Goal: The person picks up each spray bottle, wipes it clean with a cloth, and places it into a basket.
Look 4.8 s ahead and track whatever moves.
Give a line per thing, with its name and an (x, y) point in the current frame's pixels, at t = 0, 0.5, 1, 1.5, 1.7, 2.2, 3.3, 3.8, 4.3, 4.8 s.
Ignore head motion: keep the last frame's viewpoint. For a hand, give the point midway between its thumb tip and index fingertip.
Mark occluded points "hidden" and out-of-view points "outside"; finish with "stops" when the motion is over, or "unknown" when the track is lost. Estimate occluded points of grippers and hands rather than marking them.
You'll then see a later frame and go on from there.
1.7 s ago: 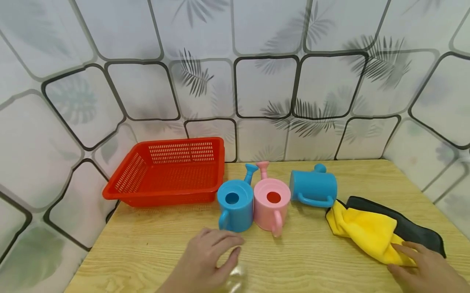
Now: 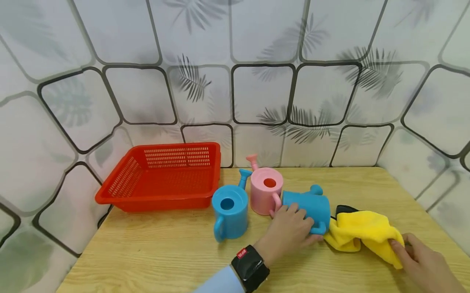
blue watering can: (308, 209) (292, 236) (255, 218) (260, 207) (254, 209) (257, 215) (254, 209) (259, 211) (259, 212) (261, 205)
yellow and black cloth: (366, 231) (364, 235) (350, 235) (342, 213) (319, 213) (280, 227) hidden (296, 239) (308, 222) (307, 226)
blue watering can: (231, 212) (231, 212) (229, 191) (227, 184) stops
left hand: (313, 231) (277, 229) (235, 210) (233, 195) (228, 198) (233, 200) (235, 200) (244, 203) (246, 204) (240, 200)
right hand: (391, 244) (380, 234) (359, 238) (363, 190) (331, 199) (277, 208) unknown

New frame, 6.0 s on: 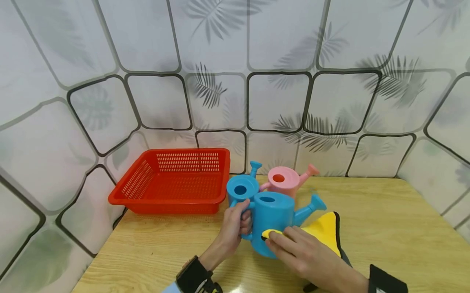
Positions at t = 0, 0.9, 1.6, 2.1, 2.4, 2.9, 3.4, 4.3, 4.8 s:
blue watering can: (272, 219) (267, 231) (267, 232) (266, 223) (262, 221) (260, 221) (260, 224) (263, 237) (263, 237)
yellow and black cloth: (325, 233) (310, 254) (323, 229) (324, 232) (323, 241) (322, 240) (323, 240) (301, 258) (299, 255)
left hand: (247, 210) (244, 215) (242, 216) (239, 213) (234, 211) (231, 209) (231, 212) (237, 220) (236, 220)
right hand: (269, 251) (280, 229) (277, 237) (275, 254) (269, 274) (268, 275) (268, 276) (282, 239) (283, 229)

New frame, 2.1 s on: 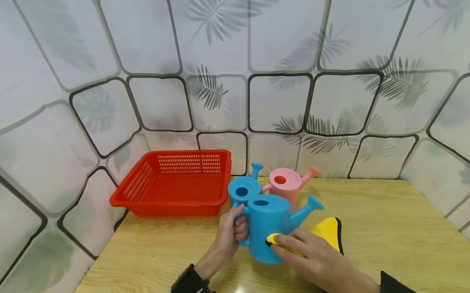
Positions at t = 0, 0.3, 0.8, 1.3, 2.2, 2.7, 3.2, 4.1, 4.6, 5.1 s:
blue watering can: (268, 225) (264, 223) (261, 223) (262, 226) (264, 239) (264, 239) (264, 234) (253, 215) (253, 216) (261, 228)
yellow and black cloth: (327, 234) (326, 243) (325, 243) (325, 243) (304, 260) (301, 258) (301, 258) (318, 234) (318, 234) (301, 260)
left hand: (240, 215) (235, 212) (232, 211) (233, 214) (238, 222) (237, 222) (235, 218) (222, 208) (223, 210) (232, 217)
right hand: (276, 257) (271, 277) (270, 278) (270, 279) (284, 241) (285, 231) (283, 233) (277, 246) (278, 244) (282, 236)

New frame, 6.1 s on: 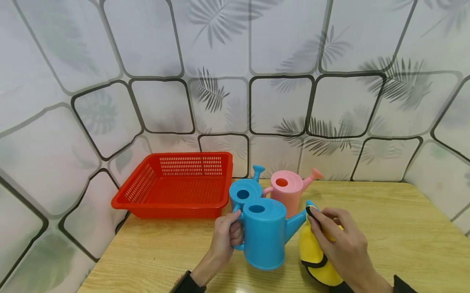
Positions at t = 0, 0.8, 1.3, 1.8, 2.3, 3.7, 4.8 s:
blue watering can: (264, 234) (264, 230) (262, 230) (265, 233) (267, 240) (261, 211) (262, 210)
yellow and black cloth: (314, 254) (323, 248) (328, 240) (308, 259) (312, 253) (302, 250) (315, 242)
right hand: (309, 218) (288, 235) (286, 239) (293, 231) (308, 220) (294, 226) (266, 257)

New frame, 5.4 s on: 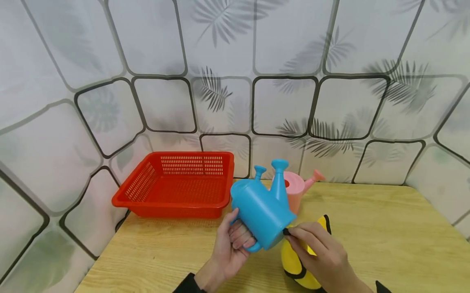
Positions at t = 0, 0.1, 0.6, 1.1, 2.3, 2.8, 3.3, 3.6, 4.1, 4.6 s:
yellow and black cloth: (300, 260) (299, 259) (303, 258) (301, 259) (317, 249) (317, 247) (308, 250) (299, 259) stops
right hand: (287, 239) (291, 235) (300, 230) (296, 235) (265, 264) (268, 262) (283, 251) (292, 244) (297, 239) (291, 246)

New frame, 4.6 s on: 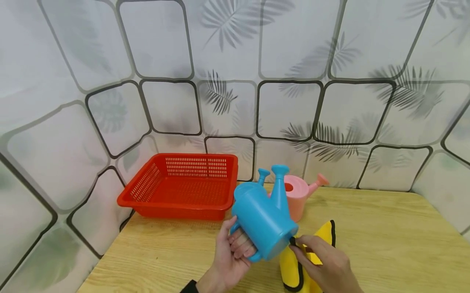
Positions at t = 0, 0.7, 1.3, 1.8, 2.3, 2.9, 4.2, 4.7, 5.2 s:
blue watering can: (265, 221) (265, 218) (268, 226) (276, 234) (280, 239) (280, 243) (280, 252) (283, 249) (280, 244)
yellow and black cloth: (303, 262) (319, 251) (320, 250) (365, 198) (339, 221) (332, 223) (333, 234) (323, 262) (349, 206)
left hand: (233, 229) (233, 227) (245, 231) (253, 243) (259, 245) (259, 244) (258, 250) (256, 250) (253, 248)
right hand: (294, 249) (273, 266) (333, 212) (361, 155) (285, 216) (272, 238) (274, 248) (287, 226) (349, 168)

